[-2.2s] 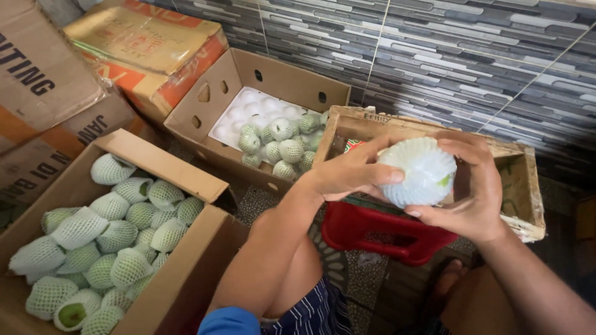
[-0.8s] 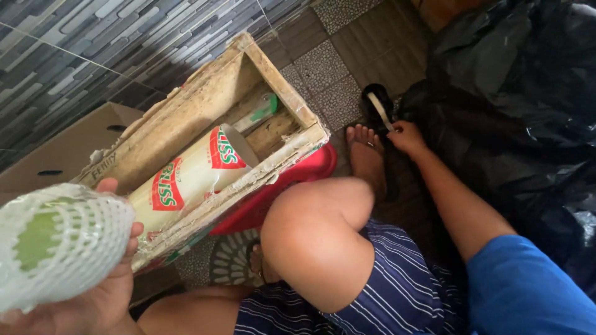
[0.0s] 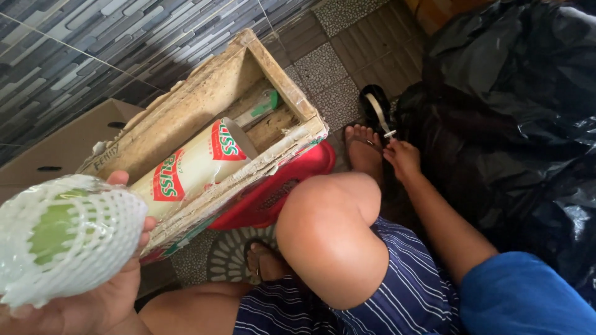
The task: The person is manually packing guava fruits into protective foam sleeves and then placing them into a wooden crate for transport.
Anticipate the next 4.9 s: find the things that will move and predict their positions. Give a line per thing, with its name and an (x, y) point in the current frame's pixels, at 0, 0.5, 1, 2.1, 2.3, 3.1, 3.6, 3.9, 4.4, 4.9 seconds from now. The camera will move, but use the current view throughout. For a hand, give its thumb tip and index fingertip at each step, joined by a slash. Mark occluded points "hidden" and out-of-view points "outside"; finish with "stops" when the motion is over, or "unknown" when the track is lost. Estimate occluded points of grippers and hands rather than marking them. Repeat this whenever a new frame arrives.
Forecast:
guava in white foam sleeve: (71, 238) (120, 209) (116, 188) (108, 187) (108, 187) (93, 197) (102, 193) (122, 188) (68, 211) (156, 200)
left hand: (15, 309)/(52, 182) (90, 263)/(92, 184) (147, 224)/(90, 168) (138, 231)/(97, 154) (135, 240)/(84, 151) (105, 230)/(76, 170) (111, 226)/(85, 166) (89, 267)/(80, 179) (137, 229)/(9, 208) (128, 245)/(53, 227)
right hand: (393, 136)/(390, 141) (390, 131)/(388, 134) (172, 247)/(185, 240) (153, 216)/(176, 217) (152, 222)/(170, 219) (152, 189)/(189, 205) (188, 162)/(207, 131) (183, 166)/(201, 165) (130, 172)/(140, 161) (233, 208)/(145, 138)

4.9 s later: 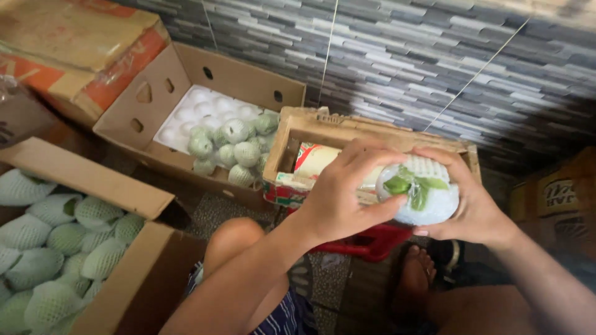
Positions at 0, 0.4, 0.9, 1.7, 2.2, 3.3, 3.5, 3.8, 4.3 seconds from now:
guava in white foam sleeve: (418, 190) (418, 183) (409, 183) (408, 179) (408, 181) (403, 189) (401, 193) (400, 194) (402, 204)
left hand: (400, 198)/(403, 158) (399, 183)/(389, 173) (375, 188)/(359, 195) (376, 177)/(366, 182) (368, 169)/(371, 171) (369, 186)/(388, 177) (357, 198)/(384, 188) (365, 185)/(366, 190) (365, 190)/(373, 191)
right hand: (417, 233)/(420, 153) (412, 225)/(414, 152) (406, 221)/(418, 150) (400, 216)/(415, 149) (399, 218)/(414, 153) (394, 225)/(406, 159) (396, 229)/(403, 161) (396, 231)/(401, 165) (426, 236)/(402, 163)

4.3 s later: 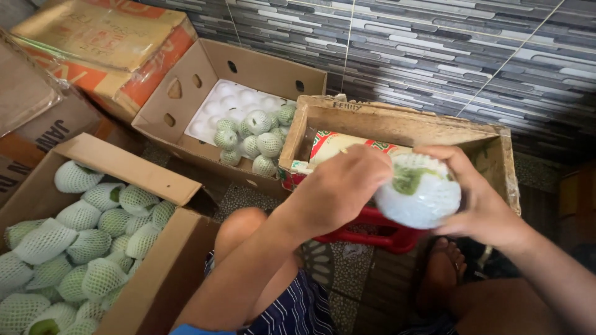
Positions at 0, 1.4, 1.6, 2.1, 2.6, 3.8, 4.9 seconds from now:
guava in white foam sleeve: (418, 190) (389, 168) (386, 175) (399, 187) (396, 174) (399, 168) (378, 165)
left hand: (376, 175)/(384, 176) (348, 134)/(359, 134) (345, 136)/(353, 130) (371, 164)/(381, 154) (367, 164)/(375, 154) (369, 165)/(357, 157) (371, 169)/(383, 139)
right hand: (445, 224)/(423, 148) (395, 217)/(420, 162) (449, 164)/(388, 144) (424, 170)/(385, 163) (443, 157)/(389, 141) (398, 206)/(423, 142) (471, 269)/(465, 276)

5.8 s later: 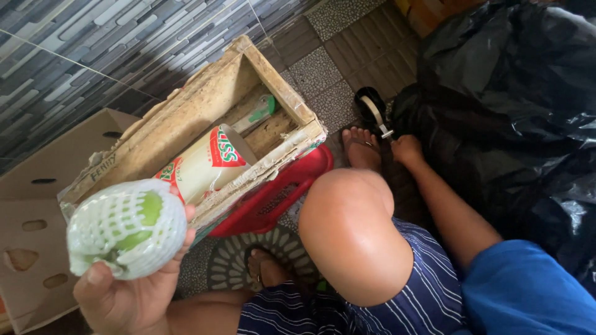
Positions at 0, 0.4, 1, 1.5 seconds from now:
guava in white foam sleeve: (127, 229) (147, 212) (125, 200) (145, 188)
left hand: (100, 266)/(132, 191) (154, 237)/(130, 188) (136, 216)/(100, 166) (140, 209)/(121, 152)
right hand: (392, 142)/(395, 154) (393, 150)/(397, 143) (139, 227)/(177, 220) (169, 189)/(198, 189)

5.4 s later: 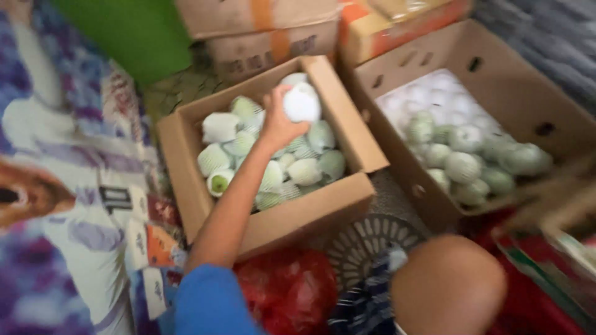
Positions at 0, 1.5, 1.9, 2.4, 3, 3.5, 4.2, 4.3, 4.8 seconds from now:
guava in white foam sleeve: (302, 103) (305, 132) stops
guava in white foam sleeve: (220, 128) outside outside outside outside outside outside outside outside
left hand: (308, 127)/(289, 86) outside outside outside outside outside outside outside outside
right hand: (560, 256)/(556, 210) outside outside outside outside outside outside outside outside

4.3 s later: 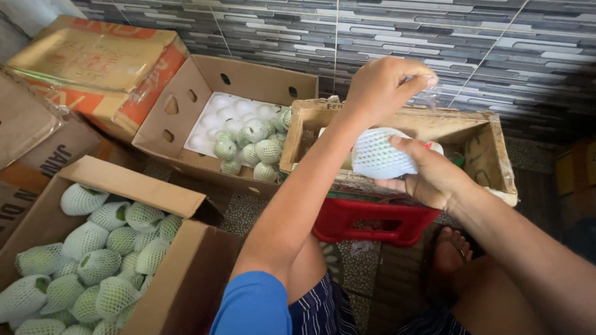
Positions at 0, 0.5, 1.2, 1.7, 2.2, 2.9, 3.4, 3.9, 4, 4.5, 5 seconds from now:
guava in white foam sleeve: (385, 154) (387, 152) (395, 142) (394, 139) (391, 135) (405, 140) (404, 143) (370, 165) (365, 170) (366, 175) (365, 177)
green utility knife: (457, 160) (457, 160) (457, 160) (457, 160) (457, 160) (457, 160) (457, 160) (457, 160) (459, 157) (468, 143) (477, 128)
left hand: (435, 76)/(437, 81) (454, 83)/(452, 94) (415, 178)/(414, 175) (370, 160)/(361, 169) (394, 119)/(387, 127) (404, 168)/(380, 123) (388, 139)/(379, 155) (373, 158)/(369, 146) (370, 158)/(354, 149) (376, 174)/(361, 159) (370, 180)/(366, 160)
right hand: (391, 139)/(378, 142) (400, 128)/(382, 136) (452, 122)/(395, 147) (409, 124)/(395, 136) (404, 126)/(400, 132) (452, 114)/(399, 141) (401, 141)/(401, 131) (468, 144)/(455, 141) (453, 154)/(451, 151) (437, 164)/(443, 161) (485, 149)/(475, 152)

